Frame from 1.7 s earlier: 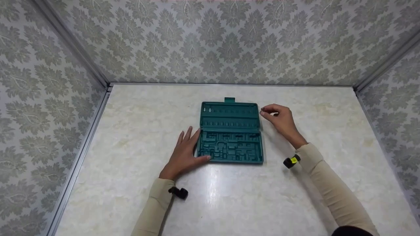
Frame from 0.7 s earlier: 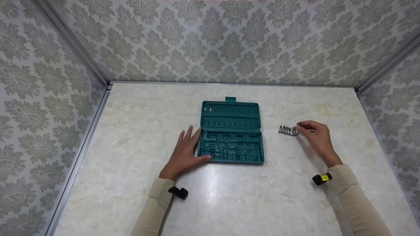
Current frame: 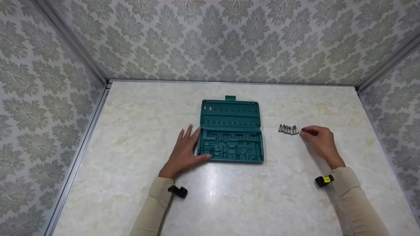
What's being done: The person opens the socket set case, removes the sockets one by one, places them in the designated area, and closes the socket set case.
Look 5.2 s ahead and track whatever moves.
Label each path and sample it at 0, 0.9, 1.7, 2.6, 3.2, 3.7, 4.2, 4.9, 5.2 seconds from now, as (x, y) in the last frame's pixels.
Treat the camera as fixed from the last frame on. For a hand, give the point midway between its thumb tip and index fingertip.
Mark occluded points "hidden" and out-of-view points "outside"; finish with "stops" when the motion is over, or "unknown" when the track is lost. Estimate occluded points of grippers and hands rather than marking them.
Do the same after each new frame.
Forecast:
right hand: (297, 130) (296, 128) (283, 121) (249, 113) (225, 109) (210, 110) (206, 108) stops

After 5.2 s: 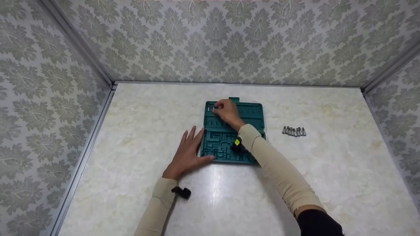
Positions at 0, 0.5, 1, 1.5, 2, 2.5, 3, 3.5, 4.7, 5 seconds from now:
small silver bit socket: (214, 108) (223, 102) (242, 108) (264, 118) (286, 123) (308, 126) (309, 131) stops
right hand: (210, 108) (219, 102) (237, 109) (259, 117) (281, 123) (303, 125) (304, 130) (302, 129) (269, 125) (255, 123)

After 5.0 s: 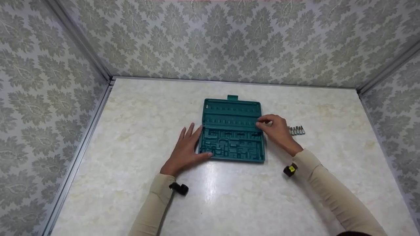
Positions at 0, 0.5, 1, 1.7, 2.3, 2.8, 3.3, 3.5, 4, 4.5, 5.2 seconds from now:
small silver bit socket: (207, 106) (207, 106) (207, 106) (207, 106) (207, 106) (207, 105) (210, 101) (216, 102) (233, 108) (249, 115) (283, 118)
right hand: (253, 121) (233, 114) (215, 113) (203, 107) (203, 106) (203, 105) (207, 102) (213, 103) (229, 108) (245, 114) (279, 117)

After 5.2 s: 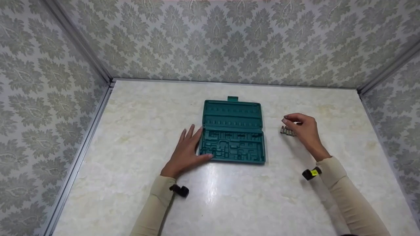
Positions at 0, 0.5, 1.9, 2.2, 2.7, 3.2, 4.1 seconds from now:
small silver bit socket: (283, 119) (306, 122) (307, 131) stops
right hand: (279, 118) (301, 120) (303, 126) (293, 118) (270, 114) (258, 110) (254, 102)

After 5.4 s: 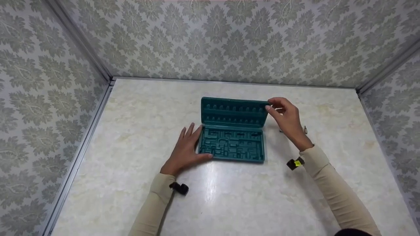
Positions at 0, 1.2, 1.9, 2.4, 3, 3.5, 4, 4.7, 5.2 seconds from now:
green plastic socket set case: (233, 130) (232, 140) stops
right hand: (263, 103) (262, 140) (260, 143) (259, 148) (258, 151) (248, 149) (230, 151) stops

